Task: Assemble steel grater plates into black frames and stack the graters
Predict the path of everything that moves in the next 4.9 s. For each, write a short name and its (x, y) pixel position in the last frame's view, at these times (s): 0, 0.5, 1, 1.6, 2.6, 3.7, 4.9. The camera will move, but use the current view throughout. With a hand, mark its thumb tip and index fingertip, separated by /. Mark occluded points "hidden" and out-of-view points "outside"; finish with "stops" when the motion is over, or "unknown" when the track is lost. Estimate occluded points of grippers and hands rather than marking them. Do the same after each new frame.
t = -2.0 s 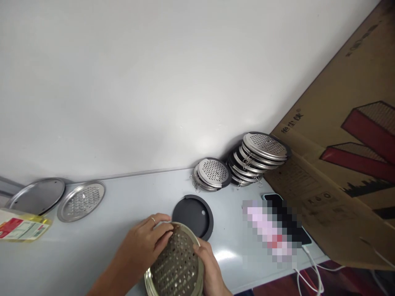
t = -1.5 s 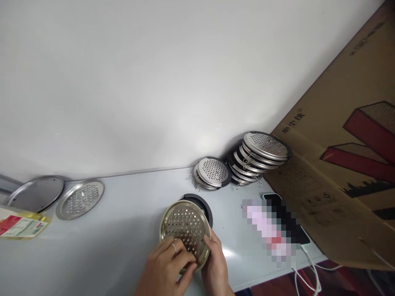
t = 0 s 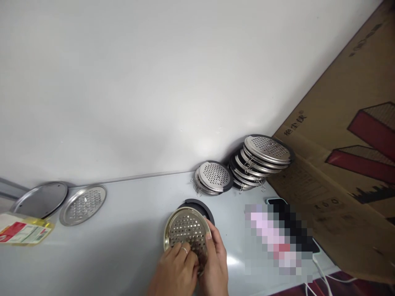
gold metal round tray: (188, 240) (189, 241) (191, 239) (188, 242) (186, 244) hidden (74, 254)
thin perforated mesh disc: (188, 238) (189, 238) (191, 238) (188, 240) (132, 219) (124, 195) (124, 195)
black round plastic frame: (199, 208) (199, 208) (199, 208) (199, 208) (199, 208) (199, 208) (181, 239)
left hand: (187, 262)/(195, 267) (189, 260)/(196, 264) (183, 248)/(188, 248) (181, 246)/(183, 252) (127, 221)/(124, 230) unknown
right hand: (209, 230)/(204, 220) (210, 229)/(207, 219) (213, 228)/(210, 219) (208, 233)/(205, 223) (206, 231)/(204, 222) (196, 236)/(192, 228) (199, 233)/(197, 218)

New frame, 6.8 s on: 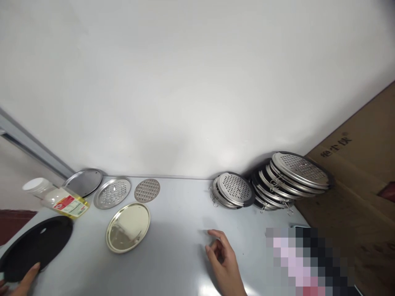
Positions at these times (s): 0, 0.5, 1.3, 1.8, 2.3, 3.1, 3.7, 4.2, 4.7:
black round plastic frame: hidden hidden (212, 256) (211, 258) (212, 258) (217, 262) (215, 251) outside outside
small metal ring: hidden hidden hidden (185, 249) (194, 255) (193, 260) (199, 253) (209, 282) outside
right hand: (208, 244)/(209, 233) (209, 247)/(209, 235) (231, 262)/(223, 231) (226, 253)/(225, 231) (203, 274)/(211, 228) (206, 289)/(197, 240) (218, 265)/(210, 260) (226, 283)/(233, 288) (228, 292)/(227, 285)

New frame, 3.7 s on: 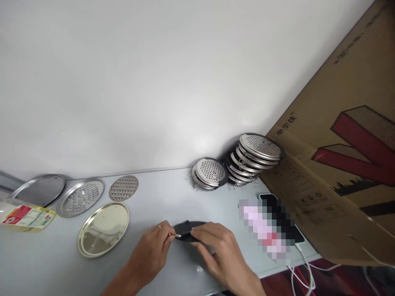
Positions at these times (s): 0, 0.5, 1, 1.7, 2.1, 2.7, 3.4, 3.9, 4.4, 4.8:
black round plastic frame: (193, 231) (205, 276) (207, 280) (206, 288) (209, 284) (224, 290) (218, 293) (223, 287) (224, 290) (217, 278)
small metal ring: (178, 236) (188, 259) (194, 269) (197, 276) (198, 281) (203, 288) outside outside (213, 294) (163, 262)
left hand: (172, 234)/(175, 239) (174, 254)/(176, 261) (185, 271)/(182, 280) (188, 279)/(182, 291) (191, 282)/outside (195, 280)/(187, 291) outside outside outside (168, 262)/(158, 277)
right hand: (196, 242)/(188, 240) (202, 255)/(208, 257) (203, 262)/(204, 256) (211, 284)/(219, 283) (212, 288)/(218, 291) outside/(223, 290) outside (230, 291)/outside (224, 292)/outside (212, 266)/(223, 268)

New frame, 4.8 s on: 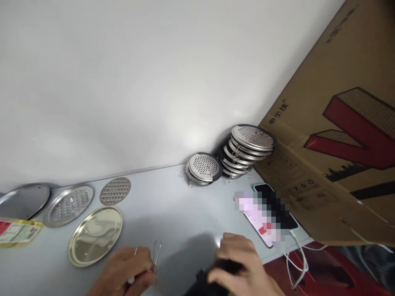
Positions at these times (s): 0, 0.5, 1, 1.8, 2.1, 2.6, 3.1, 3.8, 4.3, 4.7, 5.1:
black round plastic frame: (210, 280) (179, 222) stops
small metal snap hook: (157, 253) (162, 240) (181, 243) (181, 250) (183, 248) (185, 248) (185, 249) (184, 247) (181, 248) (181, 245) (177, 249)
small metal ring: (154, 269) (159, 249) (174, 245) (177, 256) (180, 255) (181, 255) (182, 258) (179, 254) (174, 243) (177, 242) (171, 245)
left hand: (158, 270)/(149, 285) (161, 250)/(162, 257) (170, 246)/(177, 243) (177, 257)/(174, 267) (175, 260)/(180, 268) (175, 262)/(183, 266) (176, 261)/(185, 269) (174, 254)/(178, 264) (173, 247)/(178, 247) (175, 248)/(179, 244) (171, 249)/(173, 253)
right hand: (205, 268)/(217, 268) (188, 222)/(190, 202) (183, 239)/(187, 248) (186, 239)/(187, 247) (190, 237)/(189, 245) (190, 238)/(189, 246) (190, 238)/(190, 247) (189, 243)/(186, 249) (185, 254)/(185, 255) (182, 246)/(177, 251) (185, 250)/(175, 249)

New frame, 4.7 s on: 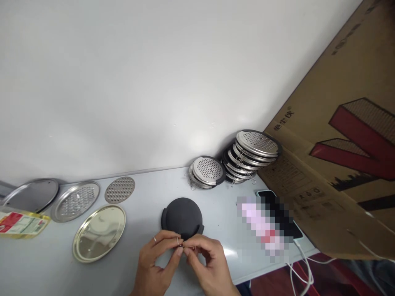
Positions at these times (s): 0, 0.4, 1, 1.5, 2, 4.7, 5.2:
small metal snap hook: (184, 246) (180, 250) (193, 241) (200, 238) (220, 217) (224, 212) (224, 212)
small metal ring: (180, 243) (174, 246) (188, 242) (195, 242) (221, 243) (213, 207) (213, 207)
left hand: (178, 249)/(182, 245) (174, 250)/(176, 253) (189, 243)/(183, 259) (197, 244)/(198, 255) (219, 246)/(220, 248) unknown
right hand: (185, 247)/(180, 251) (187, 251)/(178, 250) (204, 247)/(195, 243) (209, 238)/(205, 241) (229, 219)/(223, 218) (216, 176)/(224, 179) (219, 180)/(226, 182)

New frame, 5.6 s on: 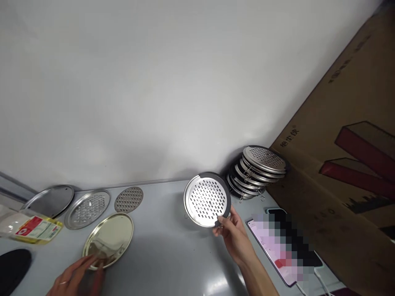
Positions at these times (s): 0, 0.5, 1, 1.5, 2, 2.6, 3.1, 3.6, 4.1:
steel grater with black frame: (207, 200) (206, 238) (207, 250) (210, 262) (204, 264) (197, 257) (194, 269) (193, 251) (192, 252)
right hand: (219, 215)/(221, 203) (215, 252)/(214, 239) (228, 256)/(210, 218) (231, 263)/(201, 243) (223, 256)/(195, 249) unknown

